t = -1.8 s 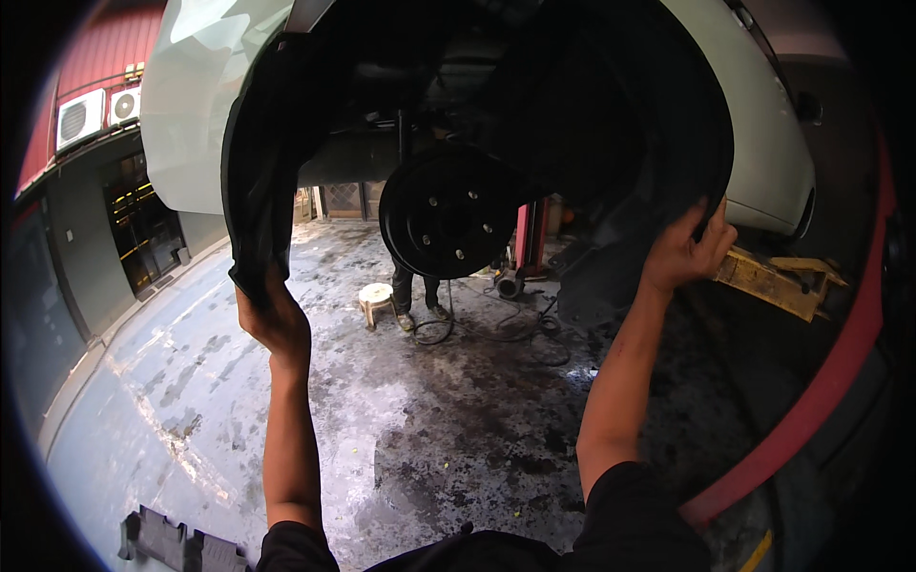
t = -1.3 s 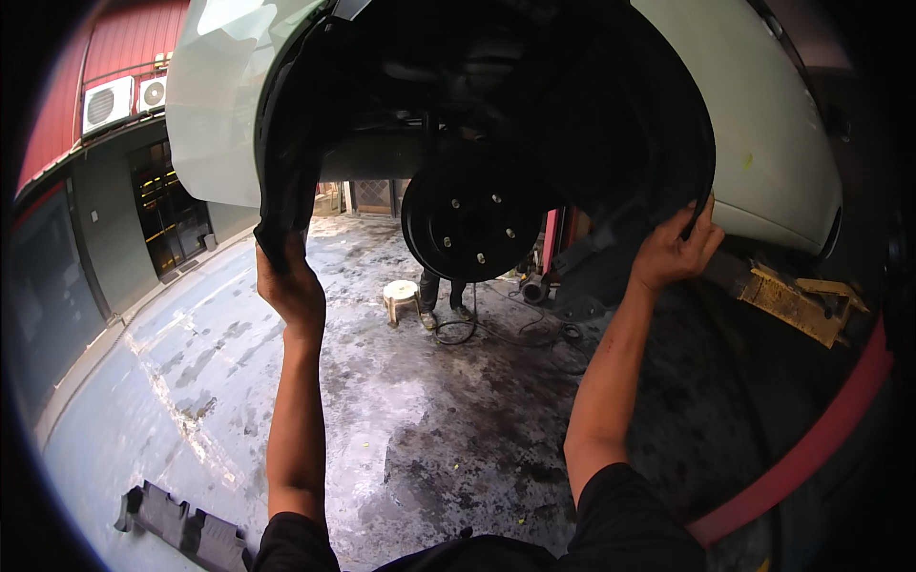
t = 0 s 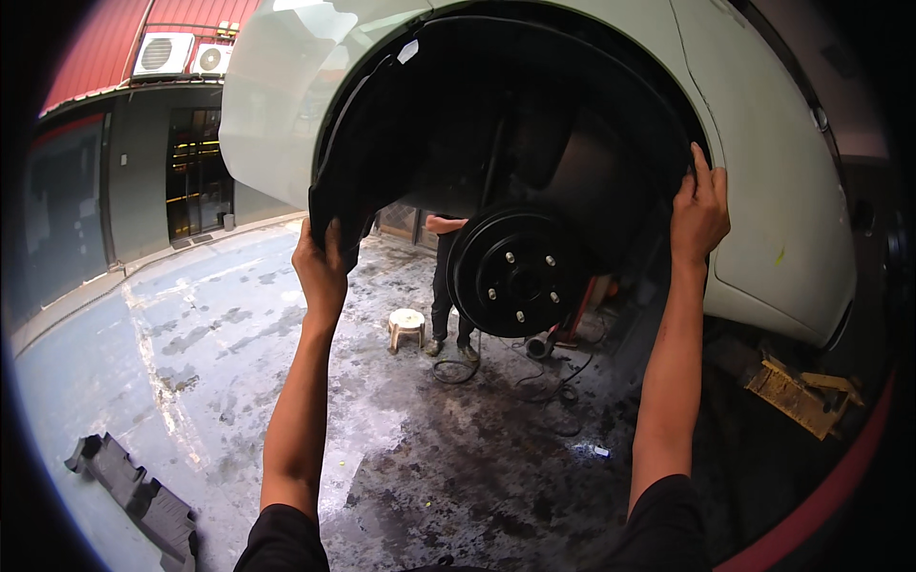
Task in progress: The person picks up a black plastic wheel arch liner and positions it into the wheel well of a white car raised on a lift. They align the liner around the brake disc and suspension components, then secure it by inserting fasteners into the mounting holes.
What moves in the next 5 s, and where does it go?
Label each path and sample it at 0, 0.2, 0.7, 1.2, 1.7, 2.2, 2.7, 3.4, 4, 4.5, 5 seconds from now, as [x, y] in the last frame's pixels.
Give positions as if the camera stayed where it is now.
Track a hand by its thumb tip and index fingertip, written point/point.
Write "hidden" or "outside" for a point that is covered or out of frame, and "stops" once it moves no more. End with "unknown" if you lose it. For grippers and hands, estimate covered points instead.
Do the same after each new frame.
black plastic wheel arch liner: [501, 86] [507, 80] [517, 70] [561, 132] [503, 112] [474, 86] [458, 77] [471, 78] [496, 62] [498, 65] [499, 70]
left hand: [333, 219]/[331, 215] [330, 206]/[327, 203] [332, 197]/[327, 194] [329, 203]/[320, 194] [326, 213]/[321, 204] [339, 198]/[334, 190] [347, 183]/[337, 176] [342, 175]/[316, 162] [337, 179]/[312, 166] [335, 176]/[327, 146] [337, 159]/[330, 126]
right hand: [691, 175]/[694, 144] [692, 163]/[696, 134] [699, 135]/[700, 110] [698, 122]/[710, 121] [689, 107]/[702, 108] [677, 103]/[691, 106] [683, 105]/[697, 105] [687, 108]/[698, 106] [681, 111]/[692, 109] [684, 112]/[692, 100] [679, 109]/[687, 98]

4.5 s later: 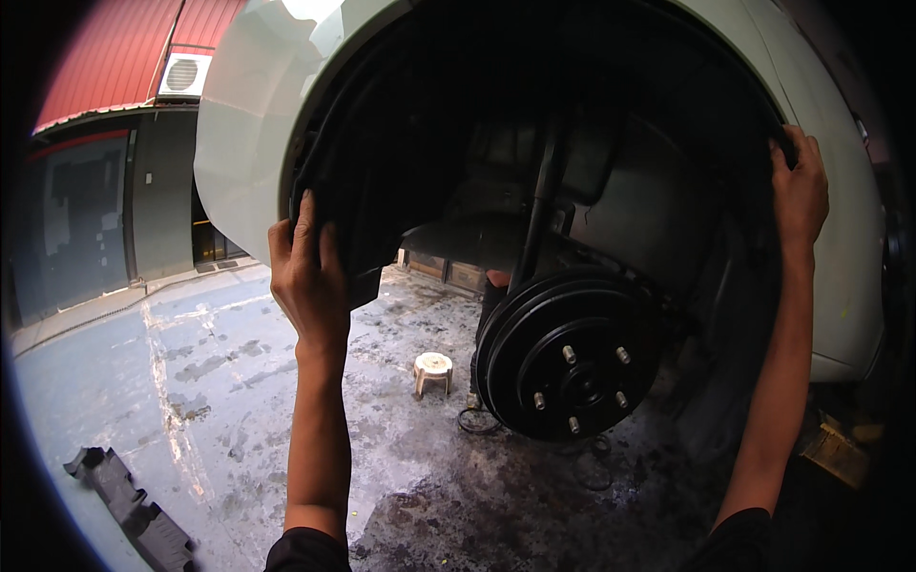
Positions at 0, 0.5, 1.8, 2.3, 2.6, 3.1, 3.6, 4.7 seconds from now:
black plastic wheel arch liner: [558, 60] [561, 69] [569, 47] [588, 55] [600, 49] [601, 46] [612, 83] [622, 121]
left hand: [324, 228]/[308, 187] [325, 204]/[312, 156] [339, 205]/[321, 174] [383, 178]/[394, 148] [513, 66]/[536, 21] [570, 22]/outside [546, 29]/outside [575, 174]/[602, 101]
right hand: [780, 141]/[787, 125] [776, 137]/[781, 122] [770, 115]/[777, 109] [762, 106]/[774, 109] [762, 110]/[772, 110] [755, 110]/[767, 107] [761, 140]/[784, 128] [789, 154]/[801, 145]

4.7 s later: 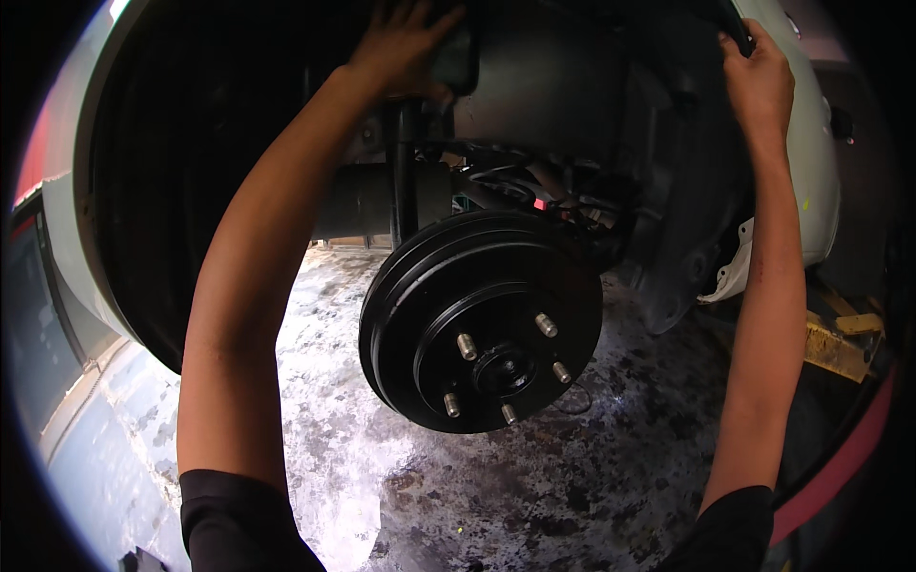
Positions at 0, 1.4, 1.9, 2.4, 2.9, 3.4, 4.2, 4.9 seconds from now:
black plastic wheel arch liner: [487, 21] [472, 10] [509, 15] outside [494, 11] [488, 16] [488, 8] [492, 1]
small plastic fastener clip: hidden hidden [590, 166] [450, 102] hidden hidden hidden hidden
left hand: [441, 100]/[458, 6] [456, 74]/[455, 2] [456, 72]/[456, 3] [455, 77]/[455, 9] [461, 72]/[458, 10] stops
right hand: [721, 32]/[734, 24] [763, 28]/[774, 20] [594, 163]/[596, 158] [460, 118]/[449, 103] [463, 115]/[446, 107] [463, 112]/[451, 105] [460, 118]/[454, 113] [454, 117]/[450, 111]

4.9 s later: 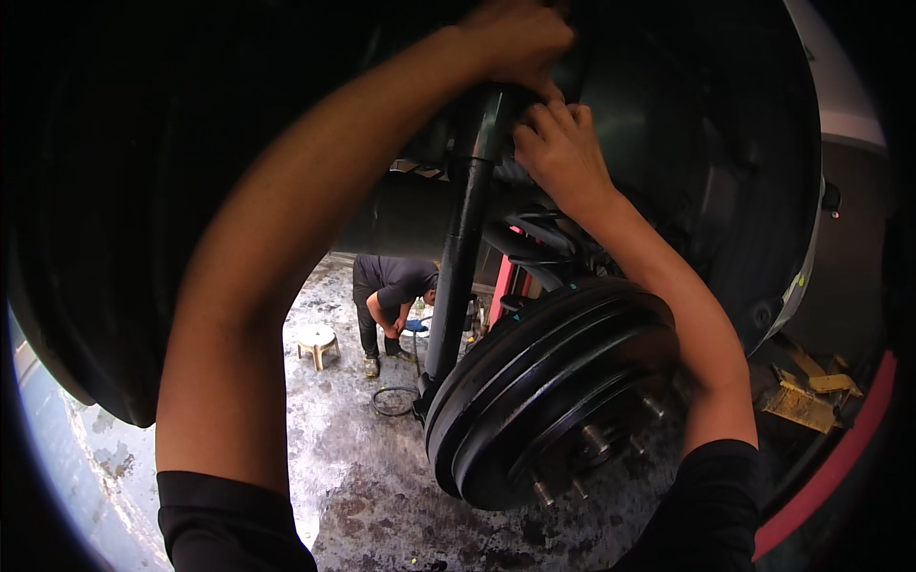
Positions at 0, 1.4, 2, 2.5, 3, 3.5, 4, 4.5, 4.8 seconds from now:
black plastic wheel arch liner: [594, 31] [593, 38] [144, 283] stops
left hand: [552, 92]/[557, 27] [558, 89]/[555, 36] [303, 410]/[304, 389] outside outside outside outside outside outside
right hand: [524, 143]/[521, 135] [566, 157]/[566, 114] [681, 238]/[691, 200] [581, 504]/[589, 496] outside outside outside outside outside

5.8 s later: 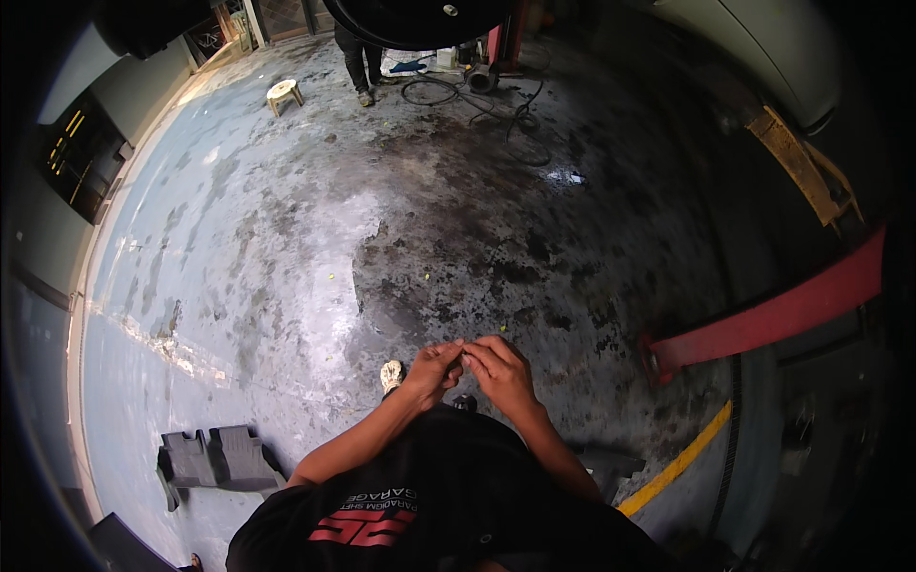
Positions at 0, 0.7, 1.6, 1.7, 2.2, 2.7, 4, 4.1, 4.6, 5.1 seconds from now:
small plastic fastener clip: [462, 349] [464, 319] outside hidden hidden hidden hidden hidden hidden hidden
left hand: [459, 341]/[464, 355] [401, 389]/[404, 382] [264, 46]/[275, 39] outside outside outside [162, 44]/[151, 41] [161, 39]/[146, 38] [146, 30]/[142, 24] [170, 31]/[146, 48]
right hand: [469, 358]/[467, 343] [465, 322]/[467, 314] outside unknown

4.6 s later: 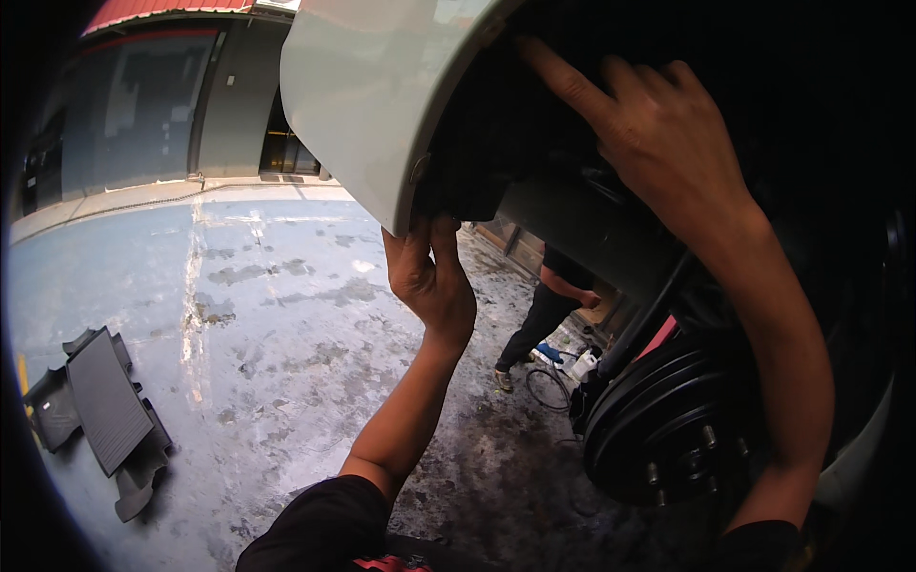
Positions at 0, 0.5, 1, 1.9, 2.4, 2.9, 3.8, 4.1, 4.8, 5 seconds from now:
black plastic wheel arch liner: [572, 43] [594, 69] [603, 91] [592, 89] [698, 53] [711, 78] [674, 63] [670, 75] [682, 91] [686, 96]
left hand: [439, 217]/[440, 199] [453, 246]/[418, 220] [466, 204]/[460, 192] [454, 219]/[449, 210] [444, 229]/[434, 230] [649, 26]/outside unknown
right hand: [623, 102]/[527, 43] [633, 98]/[597, 26] [717, 122]/[716, 92] [737, 155]/[740, 139] [761, 167]/[765, 131] [736, 42]/[730, 4] outside outside outside outside

